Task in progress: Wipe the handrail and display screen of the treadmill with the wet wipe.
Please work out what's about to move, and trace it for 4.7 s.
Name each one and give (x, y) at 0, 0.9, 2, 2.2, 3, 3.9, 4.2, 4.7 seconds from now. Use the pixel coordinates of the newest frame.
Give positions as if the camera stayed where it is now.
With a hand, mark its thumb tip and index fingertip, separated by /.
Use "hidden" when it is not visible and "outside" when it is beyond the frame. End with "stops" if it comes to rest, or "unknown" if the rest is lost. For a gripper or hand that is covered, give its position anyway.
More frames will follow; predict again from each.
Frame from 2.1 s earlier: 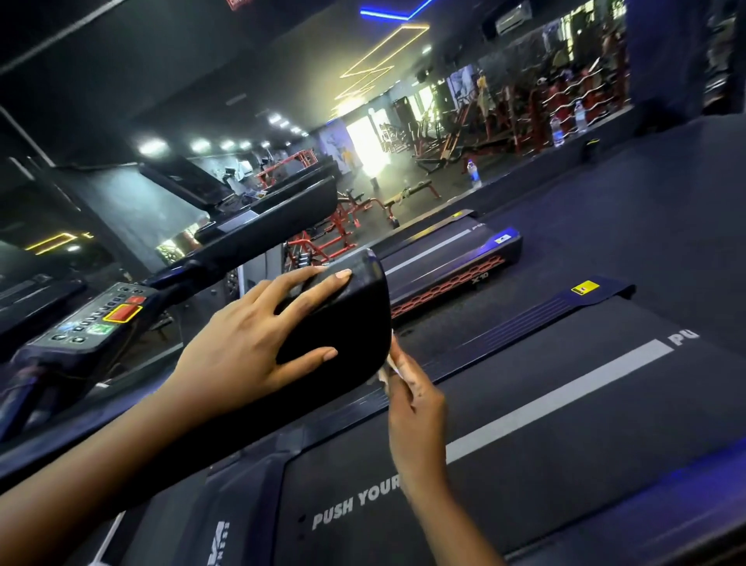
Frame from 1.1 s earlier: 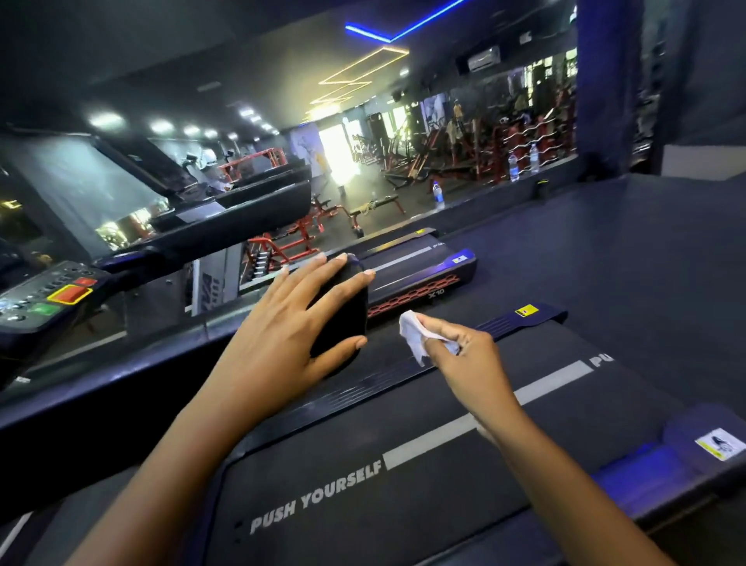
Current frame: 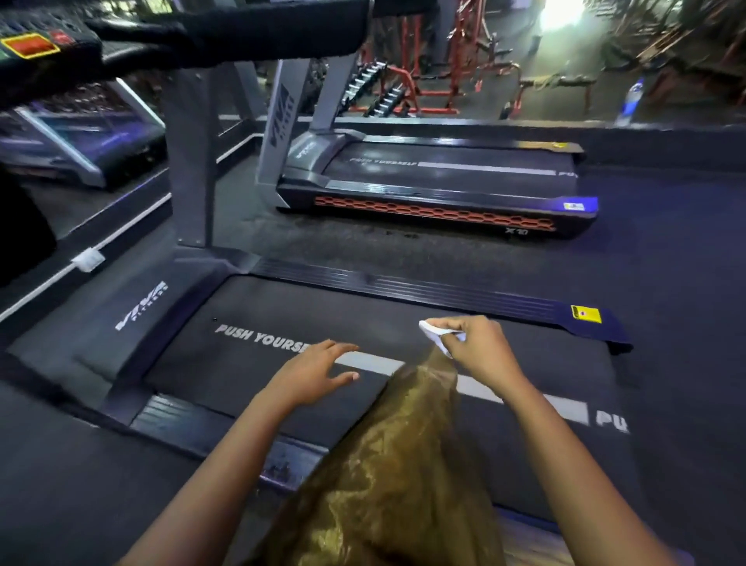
white wet wipe: (436, 335) (202, 48) outside outside outside outside outside outside
left hand: (359, 372)/(360, 343) (95, 93)/(39, 78) outside outside outside outside outside outside
right hand: (448, 334)/(427, 320) (197, 34)/(207, 60) outside outside outside outside outside outside

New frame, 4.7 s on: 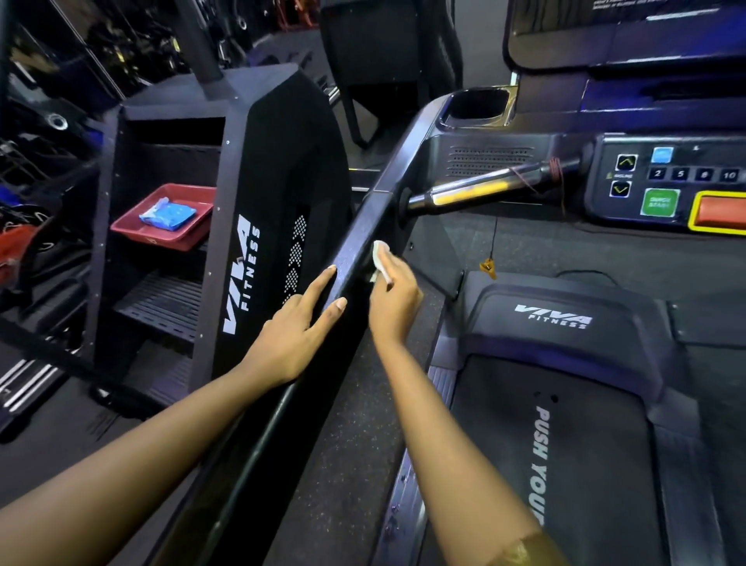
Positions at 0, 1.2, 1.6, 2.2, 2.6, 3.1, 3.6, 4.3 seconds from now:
white wet wipe: (379, 259) (315, 358) (339, 343) (363, 332) (367, 375) (332, 427) (320, 322) (309, 348)
left hand: (340, 300)/(334, 259) (280, 406)/(278, 344) (280, 410)/(278, 342) (277, 412)/(278, 341) (276, 413)/(280, 342) (286, 404)/(282, 340) (243, 438)/(233, 364) (198, 537)/(208, 438)
right hand: (379, 275)/(377, 254) (344, 361)/(331, 335) (342, 361)/(338, 334) (364, 349)/(362, 326) (368, 383)/(369, 355) (326, 439)/(330, 408) (320, 330)/(317, 317) (324, 360)/(306, 336)

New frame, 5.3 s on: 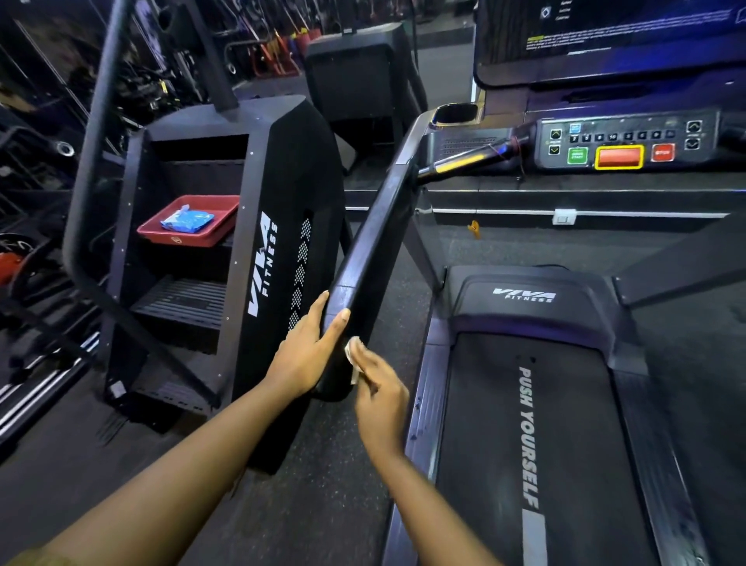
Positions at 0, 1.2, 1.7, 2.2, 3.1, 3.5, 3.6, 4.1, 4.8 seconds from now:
white wet wipe: (352, 355) (366, 360) (335, 404) (347, 377) (352, 362) (356, 255) (351, 262) (348, 260) (356, 270)
left hand: (351, 307)/(327, 288) (339, 311)/(341, 290) (331, 312)/(341, 296) (331, 311)/(342, 295) (328, 308)/(329, 288) (307, 306)/(322, 302) (304, 309)/(318, 302) (323, 298)/(324, 282) (332, 292)/(334, 278)
right hand: (358, 369)/(354, 342) (364, 371)/(366, 349) (344, 414)/(341, 381) (353, 391)/(350, 357) (361, 368)/(351, 340) (356, 262)/(351, 266) (349, 275)/(345, 277) (368, 259)/(350, 253) (362, 292)/(345, 277)

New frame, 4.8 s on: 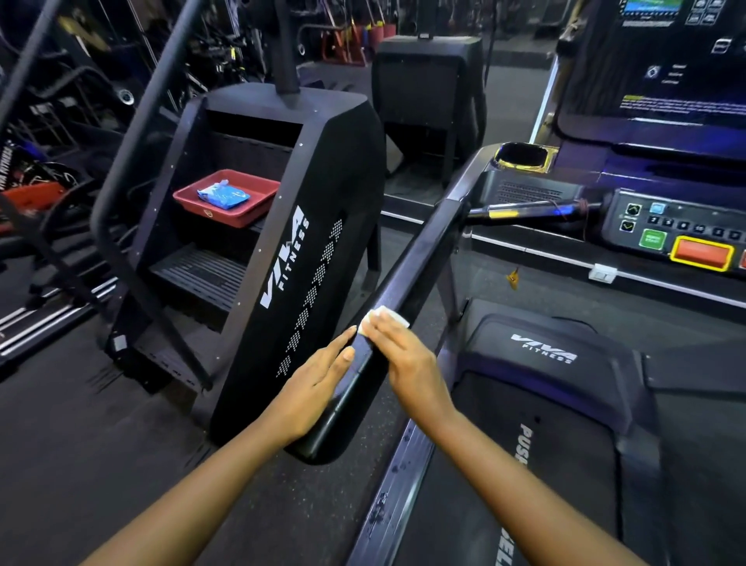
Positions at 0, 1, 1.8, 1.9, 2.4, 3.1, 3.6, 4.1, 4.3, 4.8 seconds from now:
white wet wipe: (382, 317) (373, 348) (357, 403) (341, 430) (350, 445) (320, 452) (451, 460) outside outside outside
left hand: (352, 346)/(357, 322) (335, 343)/(354, 333) (347, 352)/(349, 330) (349, 353)/(349, 330) (344, 370)/(353, 339) (347, 372)/(356, 340) (382, 383)/(399, 334) (651, 404)/(656, 371) outside outside
right hand: (383, 344)/(369, 322) (381, 368)/(367, 345) (358, 426)/(356, 386) (341, 459)/(338, 415) (351, 471)/(357, 427) (325, 485)/(324, 429) (455, 474)/(446, 434) outside outside outside

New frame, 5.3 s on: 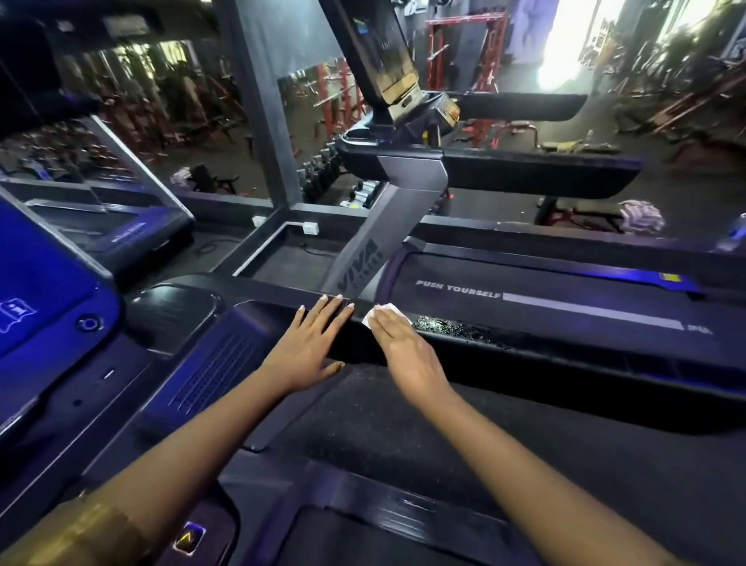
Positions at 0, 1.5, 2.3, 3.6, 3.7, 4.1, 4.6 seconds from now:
white wet wipe: (384, 315) (509, 329) (470, 328) (578, 353) (611, 360) (718, 375) outside
left hand: (346, 357)/(348, 297) (404, 367)/(412, 308) (443, 366)/(445, 299) (506, 383)/(519, 323) (528, 381)/(542, 320) (595, 403)/(621, 345) (594, 406)/(616, 347)
right hand: (389, 332)/(377, 302) (527, 337)/(516, 309) (466, 343)/(456, 304) (592, 402)/(573, 360) (621, 410)/(604, 364) (724, 411)/(706, 368) outside/(742, 375)

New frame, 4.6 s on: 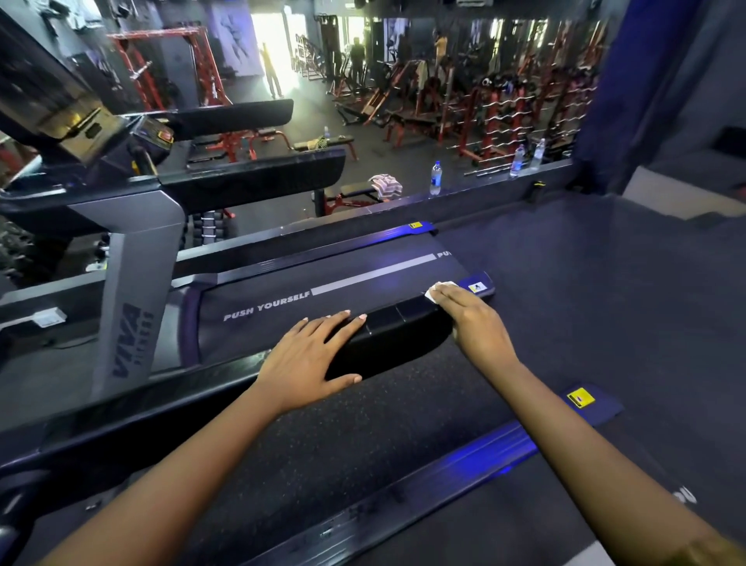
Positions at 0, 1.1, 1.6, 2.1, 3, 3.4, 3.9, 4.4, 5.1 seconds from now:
white wet wipe: (439, 292) (457, 334) (463, 308) (402, 371) (455, 312) (414, 354) (382, 346) (435, 341) (421, 362)
left hand: (360, 375)/(358, 315) (395, 357)/(396, 302) (390, 366)/(399, 302) (385, 368)/(399, 304) (387, 367)/(400, 304) (371, 370)/(387, 310) (339, 371)/(359, 312) (340, 369)/(359, 313) (345, 369)/(359, 313)
right hand: (460, 317)/(436, 293) (445, 338)/(447, 319) (464, 330)/(471, 301) (405, 391)/(413, 363) (448, 336)/(459, 308) (427, 370)/(430, 344) (375, 365)/(389, 337) (425, 358)/(435, 340) (417, 369)/(426, 355)

